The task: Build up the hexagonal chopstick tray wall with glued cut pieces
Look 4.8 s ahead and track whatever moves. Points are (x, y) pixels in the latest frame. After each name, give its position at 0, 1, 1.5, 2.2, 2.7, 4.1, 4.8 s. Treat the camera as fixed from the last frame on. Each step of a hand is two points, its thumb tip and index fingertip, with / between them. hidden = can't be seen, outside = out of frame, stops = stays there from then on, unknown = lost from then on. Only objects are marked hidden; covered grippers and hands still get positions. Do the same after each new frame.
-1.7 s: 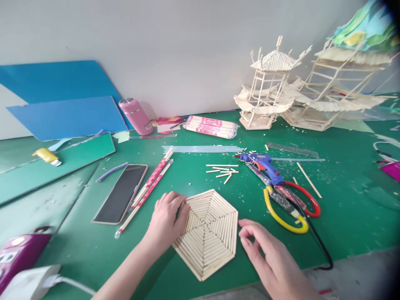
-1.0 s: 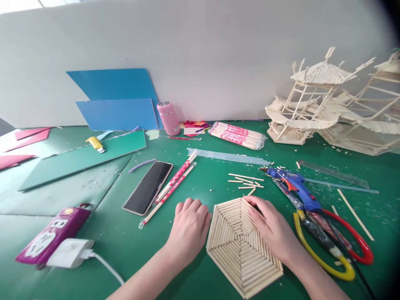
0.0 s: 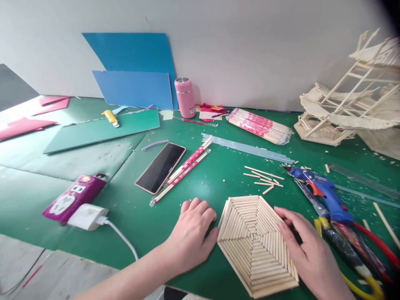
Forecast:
hexagonal chopstick tray: (256, 239) (241, 240) (240, 236) stops
cut chopstick piece: hidden (206, 173) (240, 196) (235, 197) (233, 200) (238, 198) (239, 195)
left hand: (215, 228)/(215, 228) (199, 179)/(200, 183) (240, 195)/(240, 203) (221, 193)/(223, 193) (225, 200)/(226, 201) (225, 196)/(227, 201) (225, 195)/(226, 201)
right hand: (282, 226)/(276, 212) (275, 232)/(268, 217) (254, 202)/(244, 192) (251, 198)/(244, 196) (250, 198)/(242, 198) (261, 198)/(252, 198) (281, 184)/(276, 181)

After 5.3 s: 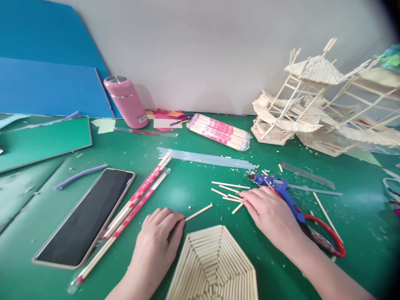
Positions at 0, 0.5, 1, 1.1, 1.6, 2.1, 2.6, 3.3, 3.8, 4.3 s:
short cut chopstick piece: hidden (241, 203) (229, 213) (218, 222) (203, 234) (210, 230) (210, 227) (203, 223) stops
left hand: (184, 222)/(185, 223) (192, 238)/(188, 245) (192, 240)/(195, 236) (192, 239)/(196, 232) (196, 241)/(201, 233) (197, 235)/(201, 240) (196, 234)/(200, 241) (192, 226)/(193, 227) (189, 224)/(190, 221) (189, 225)/(188, 220)
right hand: (247, 200)/(240, 198) (256, 207)/(249, 208) (246, 220)/(239, 220) (235, 226)/(228, 230) (225, 233)/(219, 244) (238, 226)/(224, 222) (251, 206)/(245, 202) (287, 201)/(294, 194) (283, 188)/(284, 185) (339, 200)/(336, 197)

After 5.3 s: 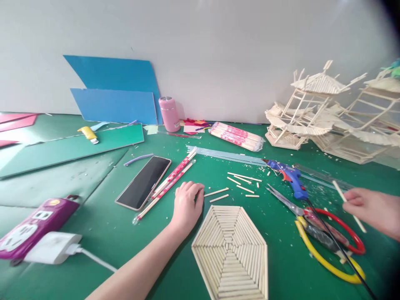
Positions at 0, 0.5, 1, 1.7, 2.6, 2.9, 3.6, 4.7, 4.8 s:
cut chopstick piece: (216, 192) (216, 192) (216, 182) (219, 194) (222, 206) stops
long chopstick piece: (262, 182) (229, 171) stops
left hand: (202, 189)/(205, 190) (210, 193)/(210, 198) (203, 189)/(204, 192) (213, 205)/(214, 201) (208, 206)/(211, 208) (213, 206)/(215, 208) stops

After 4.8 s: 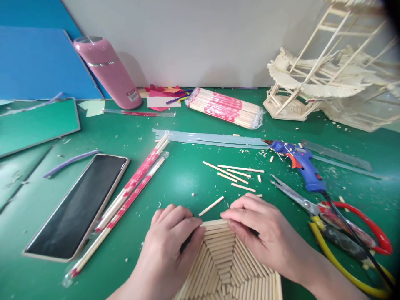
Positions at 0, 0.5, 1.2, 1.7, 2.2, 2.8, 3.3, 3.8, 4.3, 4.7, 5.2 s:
left hand: (200, 228)/(205, 229) (200, 229)/(207, 227) (203, 227)/(209, 233) (203, 228)/(208, 233) (200, 232)/(204, 227) (198, 232)/(207, 231) (199, 232)/(205, 231) (198, 229)/(204, 231) (199, 230)/(204, 231) (200, 231)/(204, 231) (208, 228)/(211, 223)
right hand: (234, 224)/(220, 221) (233, 223)/(222, 221) (253, 205)/(240, 201) (246, 216)/(239, 220) (244, 215)/(240, 222) (243, 219)/(237, 226) (242, 218)/(240, 228) (245, 217)/(237, 224) (245, 218)/(237, 223) (244, 216)/(236, 222) (245, 215)/(239, 224)

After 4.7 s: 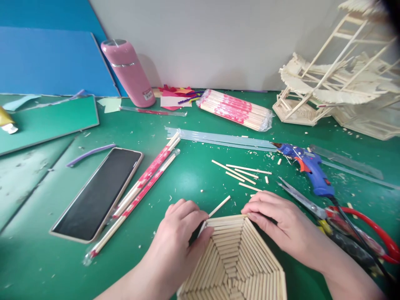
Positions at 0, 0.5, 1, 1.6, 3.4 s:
red and yellow scissors: (338, 223) (338, 223) (338, 223) (338, 223) outside
cut chopstick piece: (225, 218) (228, 217) (244, 214) (247, 207) (234, 198)
left hand: (209, 224)/(212, 225) (217, 222)/(219, 218) (243, 213)/(239, 224) (248, 211)/(244, 224) (234, 207)/(234, 211)
right hand: (251, 213)/(242, 219) (252, 212)/(246, 221) (253, 212)/(248, 218) (342, 199)/(330, 184) outside/(360, 171)

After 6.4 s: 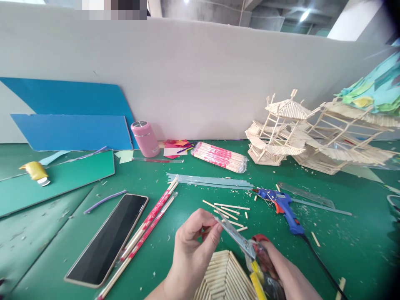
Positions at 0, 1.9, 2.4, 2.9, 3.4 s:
red and yellow scissors: (258, 260) hidden (268, 272) (264, 270) (259, 262)
cut chopstick piece: (217, 220) (230, 237) (233, 237) (232, 235) (229, 232)
left hand: (220, 226)/(220, 233) (234, 244)/(234, 258) (237, 243)/(236, 254) (233, 242)/(234, 254) (231, 237)/(232, 248)

